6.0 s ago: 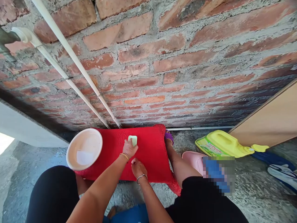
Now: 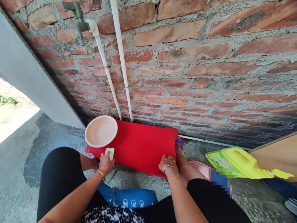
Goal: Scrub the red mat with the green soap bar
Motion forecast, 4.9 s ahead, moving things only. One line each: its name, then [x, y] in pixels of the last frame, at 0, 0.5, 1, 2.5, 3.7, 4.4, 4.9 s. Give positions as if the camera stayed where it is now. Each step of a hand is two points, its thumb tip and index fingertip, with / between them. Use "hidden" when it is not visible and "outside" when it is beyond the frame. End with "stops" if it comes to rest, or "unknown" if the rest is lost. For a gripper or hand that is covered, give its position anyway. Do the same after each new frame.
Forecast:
pale green soap bar: [110, 154] [118, 156] [135, 167] [121, 154] [125, 150] [140, 159] [126, 146]
left hand: [114, 160]/[111, 152] [120, 163]/[118, 155] [132, 177]/[133, 164] [124, 163]/[122, 154] [129, 160]/[126, 150] [139, 170]/[139, 158] [130, 153]/[127, 146]

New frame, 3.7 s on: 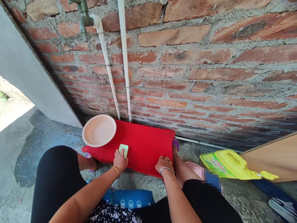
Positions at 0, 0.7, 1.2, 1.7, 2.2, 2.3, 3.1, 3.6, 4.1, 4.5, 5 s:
pale green soap bar: [123, 151] [138, 160] [124, 146] [122, 143] [135, 152] [125, 143] [129, 143] [122, 138] [130, 146] [137, 148] [122, 135]
left hand: [127, 160]/[124, 151] [137, 170]/[137, 159] [128, 153]/[125, 146] [126, 149]/[123, 143] [135, 161]/[134, 152] [128, 150]/[126, 143] [132, 150]/[129, 143] [126, 142]/[123, 137] [131, 154]/[130, 147] [137, 157]/[136, 148] [125, 140]/[121, 135]

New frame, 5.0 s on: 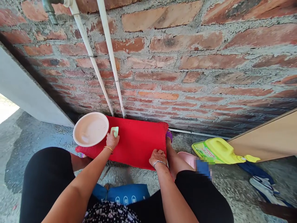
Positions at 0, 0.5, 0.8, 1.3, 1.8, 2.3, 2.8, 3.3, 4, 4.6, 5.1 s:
pale green soap bar: [115, 132] [127, 140] [123, 137] [118, 134] [136, 147] [142, 155] [116, 131] [128, 136] [128, 136] [144, 155] [129, 148]
left hand: [118, 136]/[114, 132] [128, 147]/[127, 141] [126, 143]/[124, 137] [122, 138]/[118, 133] [134, 155]/[135, 146] [138, 163]/[141, 153] [120, 135]/[116, 131] [129, 142]/[129, 135] [129, 143]/[129, 136] [138, 161]/[142, 151] [131, 155]/[129, 148]
right hand: [154, 157]/[157, 151] [154, 157]/[157, 151] [154, 157]/[157, 151] [154, 157]/[156, 151] [154, 157]/[157, 151] [154, 157]/[157, 152] [155, 157]/[157, 151] [153, 157]/[157, 151] [155, 157]/[157, 151] [154, 157]/[157, 152] [132, 149]/[132, 149]

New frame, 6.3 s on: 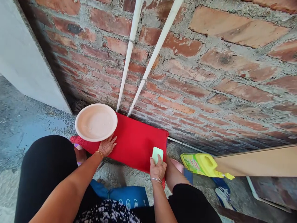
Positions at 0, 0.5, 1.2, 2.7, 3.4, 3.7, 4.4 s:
pale green soap bar: [158, 155] [130, 150] [141, 154] [127, 145] [137, 143] [140, 141] [127, 134]
right hand: [151, 157]/[156, 154] [126, 157]/[131, 149] [139, 157]/[142, 155] [126, 149]/[129, 146] [134, 146]/[137, 145] [135, 143]/[139, 142] [125, 138]/[128, 136]

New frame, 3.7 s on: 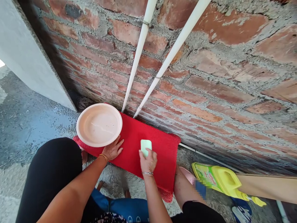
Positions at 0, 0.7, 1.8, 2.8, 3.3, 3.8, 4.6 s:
pale green soap bar: [146, 148] [132, 139] [132, 133] [168, 141] [128, 120] [168, 136] [181, 149]
right hand: [141, 150]/[145, 149] [130, 143]/[133, 141] [129, 136]/[132, 133] [158, 138]/[162, 137] [125, 125]/[128, 122] [158, 135]/[161, 135] [172, 144]/[176, 145]

